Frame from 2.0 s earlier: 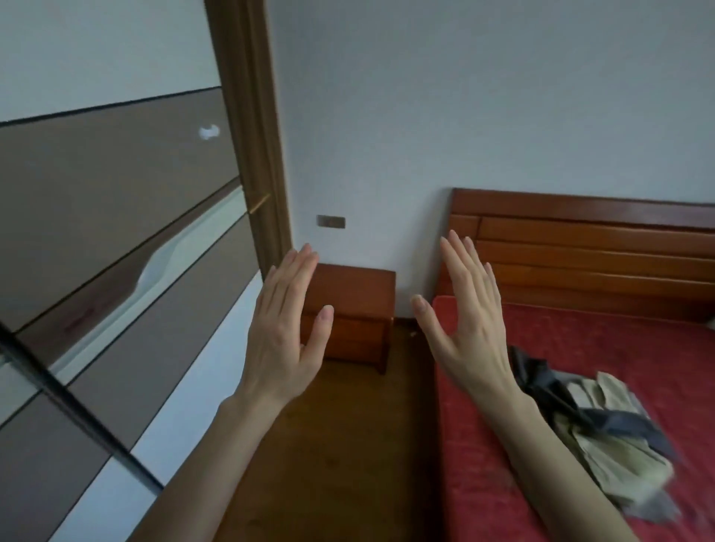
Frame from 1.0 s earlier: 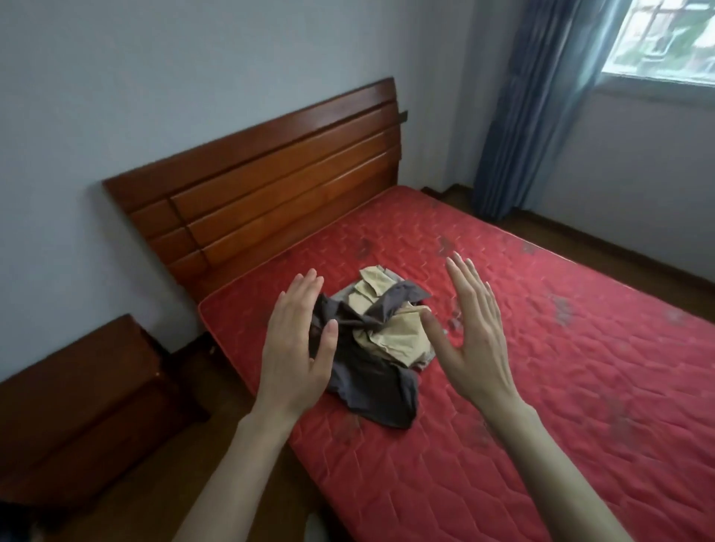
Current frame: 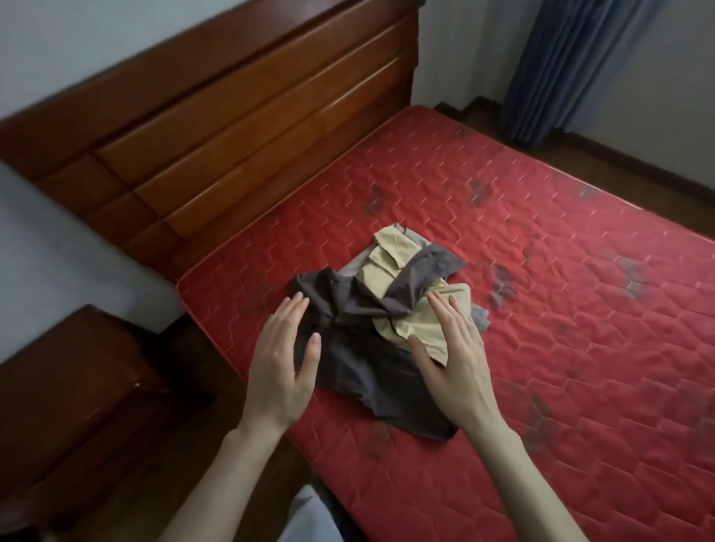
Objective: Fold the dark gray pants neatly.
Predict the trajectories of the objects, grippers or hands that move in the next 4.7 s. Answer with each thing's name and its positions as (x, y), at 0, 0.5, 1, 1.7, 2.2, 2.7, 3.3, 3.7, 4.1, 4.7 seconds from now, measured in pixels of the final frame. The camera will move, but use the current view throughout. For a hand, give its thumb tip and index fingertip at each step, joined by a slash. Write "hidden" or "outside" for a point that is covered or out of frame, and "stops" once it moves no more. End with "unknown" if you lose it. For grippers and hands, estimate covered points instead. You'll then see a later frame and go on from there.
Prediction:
dark gray pants: (369, 352) (369, 352) (369, 352) (330, 306) (394, 300) (426, 300) (573, 290) (564, 279) (664, 259) outside
left hand: (316, 335)/(305, 299) (302, 298)/(298, 281) (303, 294)/(301, 285) (302, 276)/(299, 236) (352, 223)/(350, 222) (487, 207)/(487, 184) (576, 233)/(572, 211) (619, 194)/(622, 165) (547, 151)/(546, 141) outside
right hand: (413, 338)/(431, 296) (347, 294)/(360, 276) (318, 279)/(328, 260) (325, 269)/(320, 270) (428, 262)/(433, 271) (494, 223)/(493, 232) outside outside outside unknown

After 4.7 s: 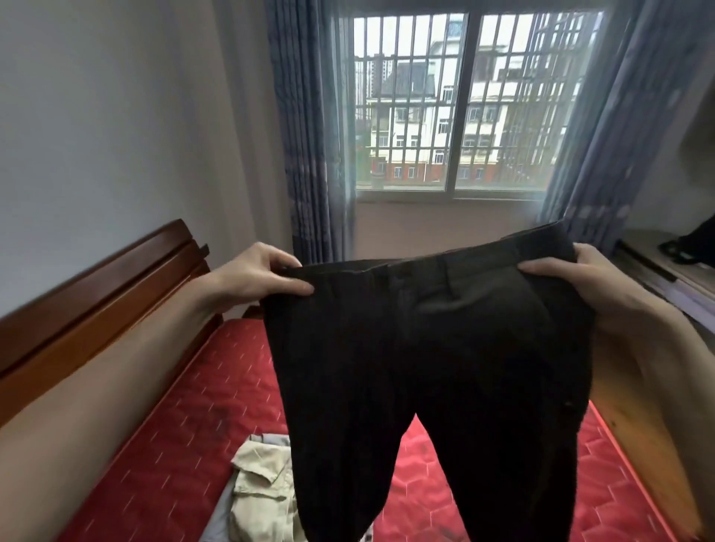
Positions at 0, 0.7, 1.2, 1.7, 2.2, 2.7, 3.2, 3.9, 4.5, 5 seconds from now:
dark gray pants: (430, 374) (418, 341) (378, 392) (385, 361) (427, 374) (425, 286) (454, 280) outside outside outside
left hand: (311, 290)/(308, 287) (381, 242)/(373, 232) (407, 252)/(404, 246) (358, 261)/(363, 242) (378, 267)/(386, 261) (400, 178)/(403, 173) (416, 251)/(423, 244) outside outside outside
right hand: (518, 269)/(512, 268) (474, 233)/(479, 263) (404, 258)/(389, 247) (446, 270)/(472, 241) (450, 248)/(453, 241) (457, 172)/(460, 161) (490, 241)/(497, 222) outside outside outside

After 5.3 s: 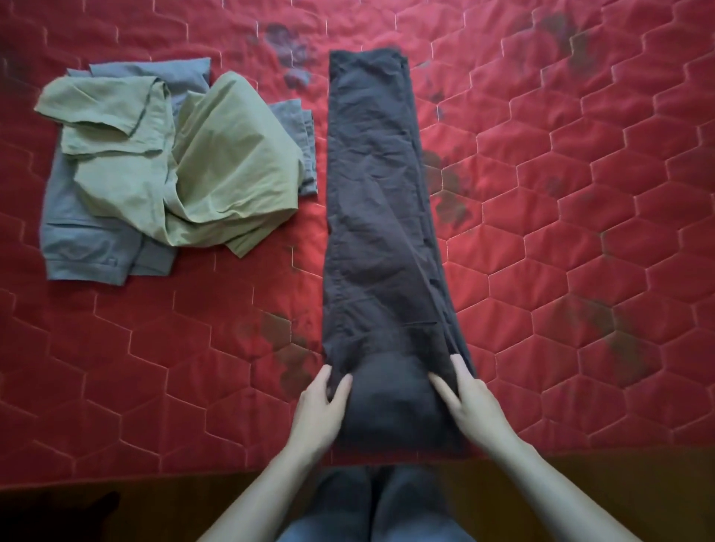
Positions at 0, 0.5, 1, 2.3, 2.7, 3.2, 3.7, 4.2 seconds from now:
dark gray pants: (385, 268) (385, 263) (384, 259) (382, 252) (381, 253) (376, 241) (378, 239) (378, 252)
left hand: (351, 374)/(347, 370) (313, 381)/(342, 342) (338, 407)/(368, 352) (326, 331)/(332, 352) (343, 325)/(333, 312) (333, 296)/(324, 255) (311, 302)/(342, 273) (328, 335)/(348, 293)
right hand: (431, 375)/(440, 366) (466, 366)/(457, 330) (476, 386)/(436, 341) (451, 328)/(445, 325) (438, 312)/(449, 296) (406, 312)/(411, 274) (456, 307)/(426, 273) (470, 314)/(432, 305)

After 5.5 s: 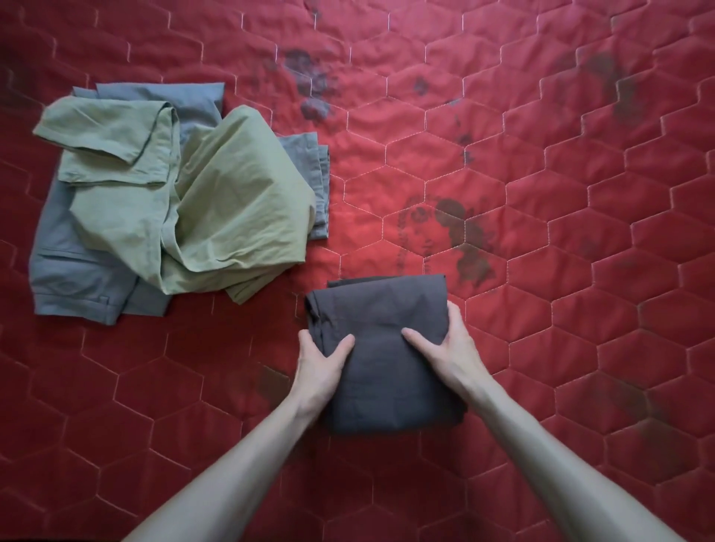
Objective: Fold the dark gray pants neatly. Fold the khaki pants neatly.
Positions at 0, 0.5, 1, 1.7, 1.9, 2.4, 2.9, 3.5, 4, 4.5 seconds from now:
dark gray pants: (383, 352) (502, 297) (505, 288) stops
khaki pants: (184, 199) (184, 199) (184, 199) (184, 199) (184, 199) (167, 200) outside outside hidden hidden
left hand: (353, 336)/(328, 334) (445, 293)/(433, 258) (483, 306)/(481, 266) (320, 251)/(313, 218) (200, 246)/(186, 217) (157, 265)/(146, 217) outside unknown
right hand: (403, 333)/(430, 300) (549, 279)/(586, 255) (496, 309)/(520, 273) (356, 247)/(373, 205) (255, 247)/(274, 189) (216, 226)/(217, 215) unknown

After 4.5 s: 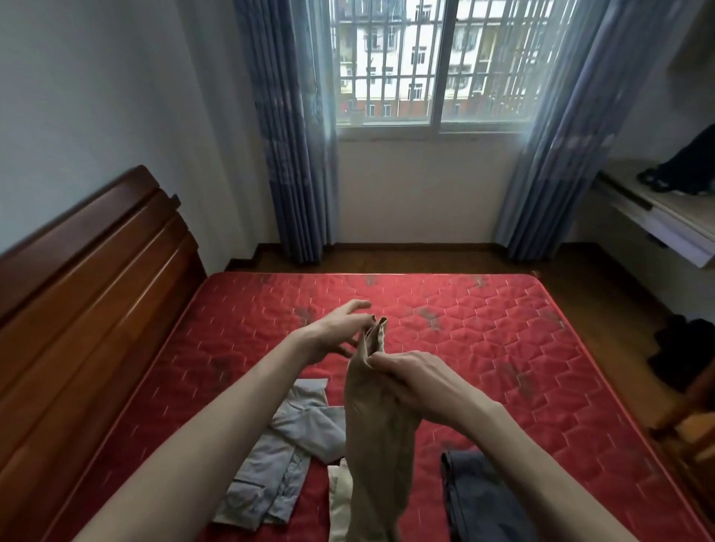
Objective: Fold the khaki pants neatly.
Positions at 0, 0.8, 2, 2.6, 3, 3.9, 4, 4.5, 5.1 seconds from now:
khaki pants: (378, 436) (428, 361) (419, 300) (392, 473) (390, 479) (388, 460) stops
left hand: (374, 322)/(379, 305) (415, 254)/(413, 242) (377, 293)/(382, 284) outside outside (366, 536)/(364, 521) (365, 528)/(365, 517) (361, 528)/(358, 521) outside/(378, 514)
right hand: (378, 374)/(374, 376) (489, 260)/(481, 236) (457, 290)/(451, 286) outside outside outside/(420, 534) outside/(419, 532) (434, 539)/(436, 538) outside/(420, 509)

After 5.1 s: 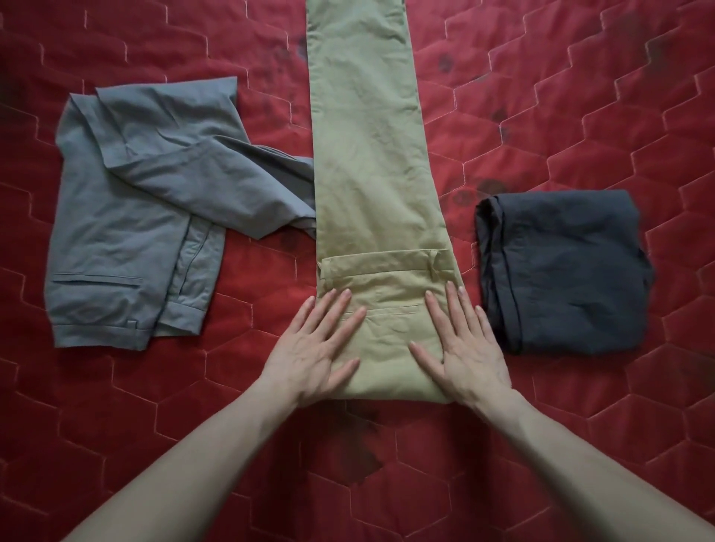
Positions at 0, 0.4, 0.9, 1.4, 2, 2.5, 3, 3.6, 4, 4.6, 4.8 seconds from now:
khaki pants: (378, 224) (381, 218) (379, 222) (390, 256) (377, 264) (378, 248) (378, 249) (396, 302) (392, 306) stops
left hand: (356, 356)/(359, 306) (299, 329)/(335, 298) (321, 359)/(341, 305) (338, 385)/(352, 344) (315, 294)/(307, 292) (286, 298)/(295, 257) (309, 314)/(347, 286) (342, 341)/(329, 338) (338, 282)/(317, 268) (374, 314)/(362, 267) (371, 313)/(352, 264)
right hand: (417, 342)/(435, 293) (476, 332)/(444, 297) (469, 361)/(434, 319) (498, 344)/(483, 334) (435, 311)/(452, 272) (459, 289)/(477, 244) (457, 340)/(427, 300) (490, 337)/(484, 328) (468, 264)/(467, 253) (402, 292)/(440, 253) (405, 295)/(447, 255)

